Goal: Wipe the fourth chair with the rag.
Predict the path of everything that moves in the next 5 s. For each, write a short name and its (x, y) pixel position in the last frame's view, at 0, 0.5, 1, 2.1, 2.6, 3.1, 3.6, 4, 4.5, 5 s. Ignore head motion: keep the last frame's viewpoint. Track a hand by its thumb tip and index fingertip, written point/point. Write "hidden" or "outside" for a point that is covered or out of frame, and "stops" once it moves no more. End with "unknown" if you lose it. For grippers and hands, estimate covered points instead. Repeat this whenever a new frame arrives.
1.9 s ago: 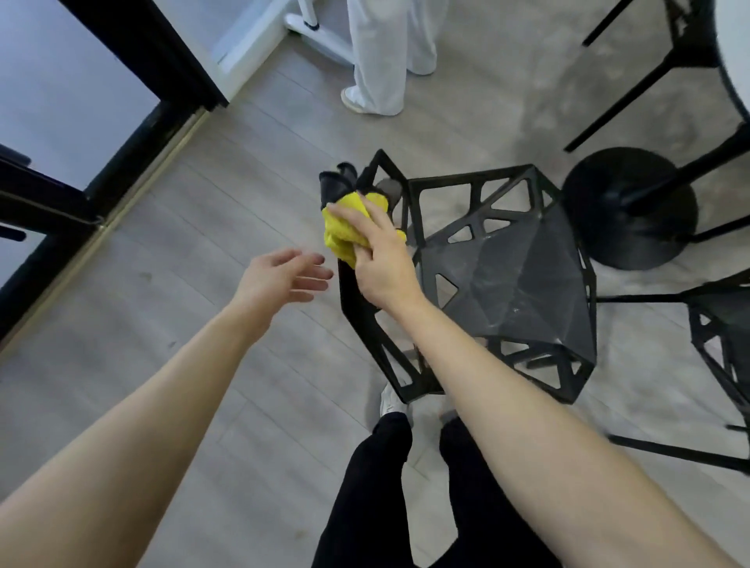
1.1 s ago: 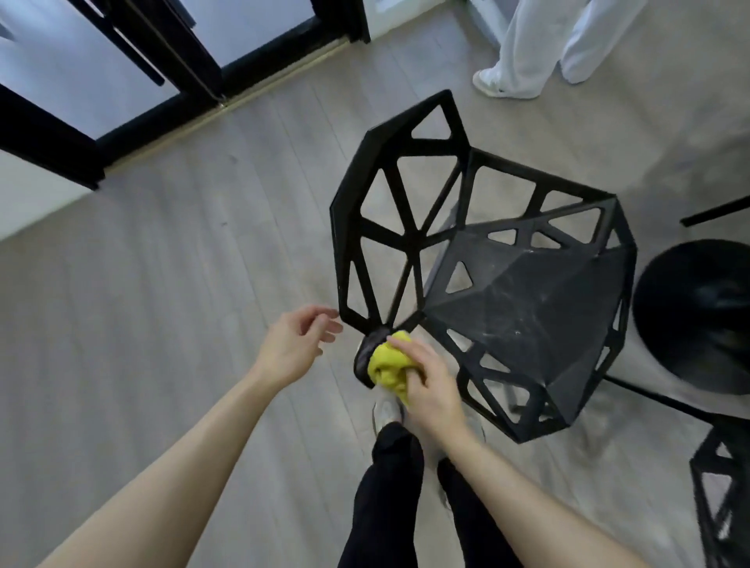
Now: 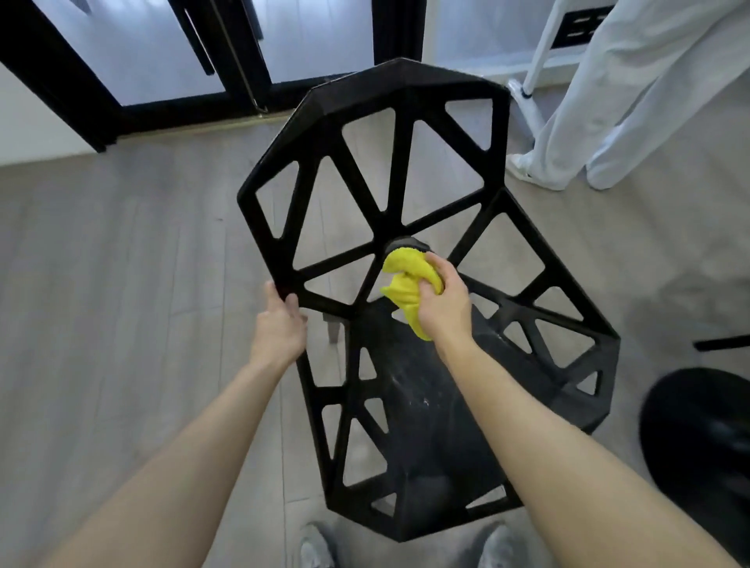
yellow and dark grey rag: (408, 281) (344, 253) (257, 229) (248, 238) (292, 252) (312, 268) (344, 227) (340, 264) (385, 211) (389, 247)
black geometric cut-out chair: (422, 334) (388, 287) (397, 275) (388, 276) stops
left hand: (289, 289)/(286, 285) (256, 233)/(260, 223) (256, 271)/(271, 258) (250, 272)/(270, 263) (251, 273)/(270, 275) (249, 272)/(265, 270) (250, 272)/(263, 260) (253, 270)/(265, 268) (283, 275)/(269, 240) (286, 277)/(271, 251)
right hand: (426, 277)/(429, 248) (348, 262)/(346, 234) (259, 243)/(255, 212) (273, 252)/(236, 243) (303, 261)/(278, 243) (329, 268)/(304, 252) (378, 215)/(356, 191) (361, 257)/(339, 240) (406, 202)/(396, 182) (407, 251)/(395, 238)

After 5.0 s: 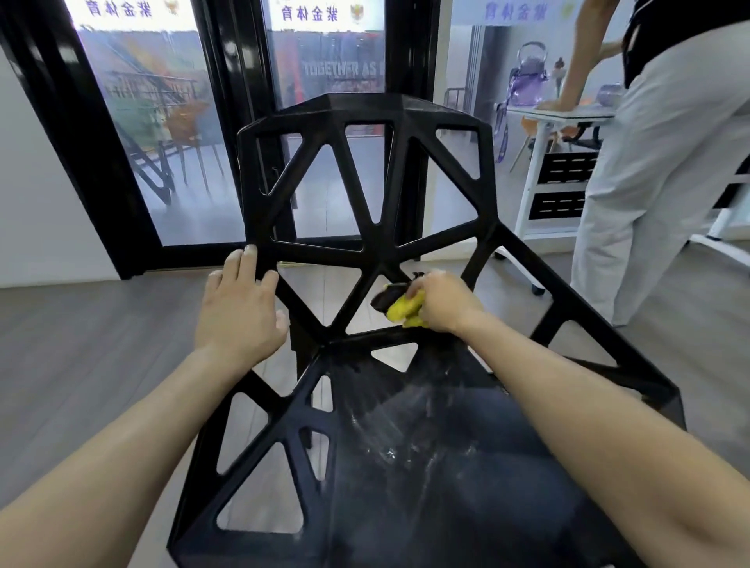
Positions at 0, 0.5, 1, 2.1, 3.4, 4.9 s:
yellow and dark grey rag: (402, 306) (457, 327) (333, 263) (323, 187) (358, 263) (548, 312)
left hand: (276, 316)/(266, 283) (434, 303)/(419, 282) (333, 175)/(334, 186) (238, 69)/(244, 88) (323, 172)/(331, 191) (460, 227)/(454, 244)
right hand: (424, 309)/(409, 297) (445, 263)/(439, 264) (373, 284)/(378, 216) (418, 156)/(403, 157) (405, 194)/(415, 198) (561, 258)/(568, 284)

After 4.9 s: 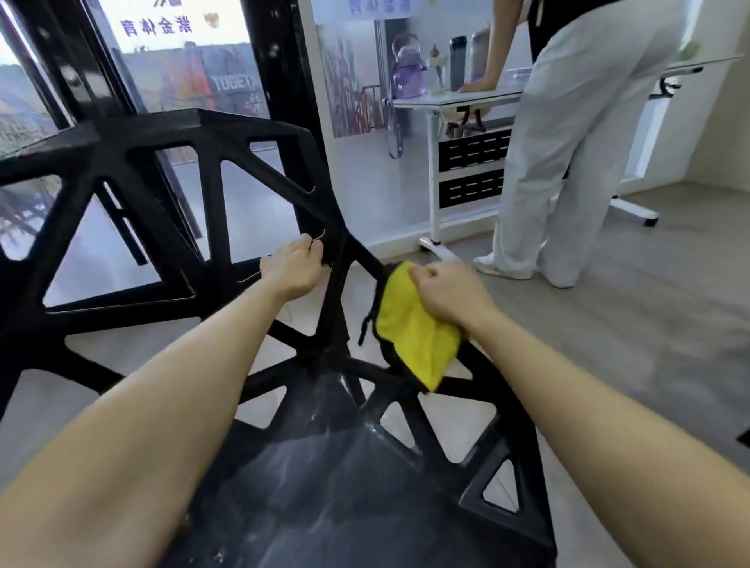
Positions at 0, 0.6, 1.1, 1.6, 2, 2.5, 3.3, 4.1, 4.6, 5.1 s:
yellow and dark grey rag: (412, 324) (353, 274) (350, 268) (421, 336) (502, 412) (500, 417) (447, 334) (357, 247) (323, 367) (321, 341)
left hand: (314, 245)/(313, 264) (310, 244)/(307, 262) (305, 243)/(303, 257) (320, 269)/(311, 239) (415, 339)/(400, 364) (420, 339)/(403, 368) (338, 386)/(344, 377) (261, 307)/(263, 261) (249, 324)/(264, 270) (250, 333)/(262, 271)
right hand: (415, 263)/(428, 291) (350, 244)/(365, 257) (348, 242)/(359, 253) (406, 313)/(425, 322) (499, 403)/(500, 412) (491, 387)/(499, 395) (454, 352)/(440, 313) (368, 217)/(357, 202) (328, 367)/(310, 364) (327, 321)/(317, 311)

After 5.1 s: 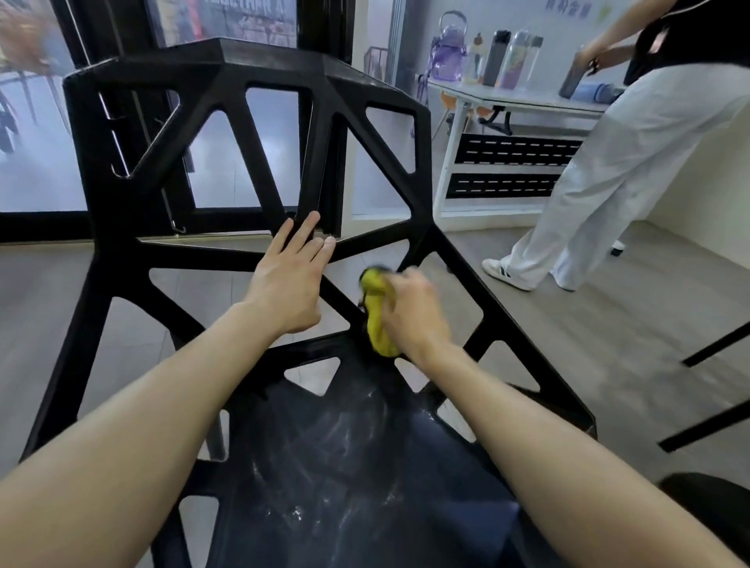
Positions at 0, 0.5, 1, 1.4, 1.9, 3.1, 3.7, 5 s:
yellow and dark grey rag: (379, 310) (404, 237) (351, 337) (242, 374) (238, 380) (226, 359) (225, 447) (258, 325)
left hand: (308, 291)/(328, 232) (323, 304)/(327, 231) (284, 331)/(309, 280) (201, 381)/(204, 373) (184, 385)/(171, 394) (127, 374)/(71, 384) (113, 371)/(77, 381) (221, 322)/(224, 309)
right hand: (389, 293)/(378, 281) (421, 244)/(413, 217) (340, 348)/(328, 337) (241, 384)/(219, 366) (229, 391)/(210, 373) (230, 351)/(209, 329) (225, 464)/(194, 423) (295, 306)/(279, 281)

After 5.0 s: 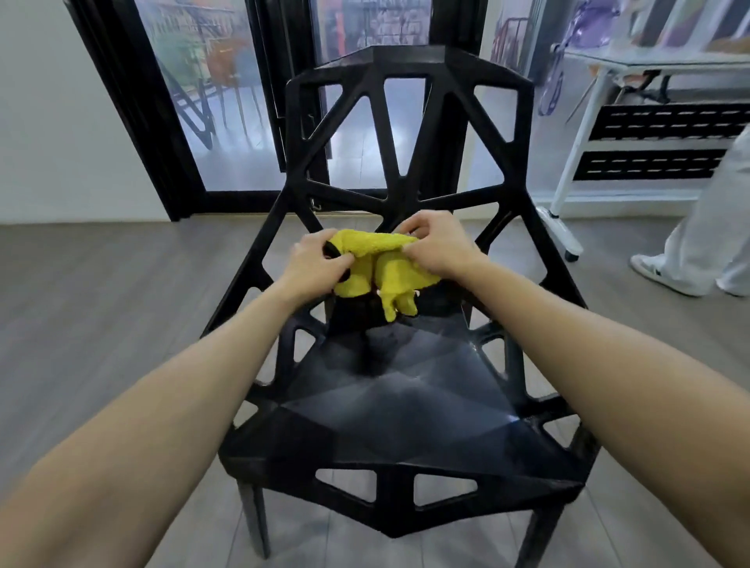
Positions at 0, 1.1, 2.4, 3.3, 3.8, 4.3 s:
yellow and dark grey rag: (380, 265) (367, 362) (459, 402) (385, 394) (422, 361) (452, 325)
left hand: (355, 259)/(358, 250) (268, 372)/(248, 393) (261, 373)/(243, 396) (281, 392)/(277, 353) (306, 436)/(326, 332) (305, 435)/(323, 334)
right hand: (408, 253)/(397, 233) (350, 354)/(350, 322) (417, 396)/(447, 367) (358, 395)/(359, 358) (402, 365)/(392, 332) (434, 332)/(440, 299)

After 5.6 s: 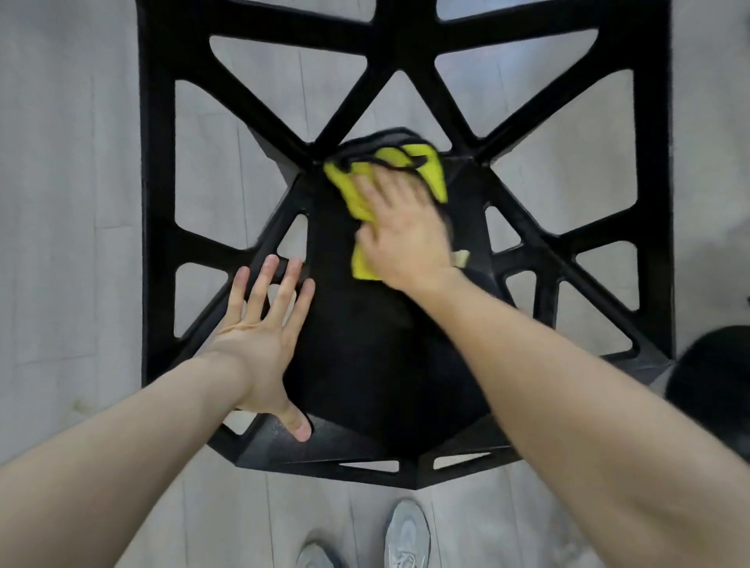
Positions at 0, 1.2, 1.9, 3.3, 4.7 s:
yellow and dark grey rag: (389, 197) (480, 363) (504, 362) (515, 326) (442, 377)
left hand: (319, 437)/(304, 278) (325, 441)/(308, 276) (373, 386)/(385, 247) (383, 383)/(380, 244) (376, 383)/(386, 374)
right hand: (372, 226)/(370, 177) (442, 374)/(446, 323) (465, 354)/(477, 304) (484, 327)/(488, 284) (508, 427)/(499, 422)

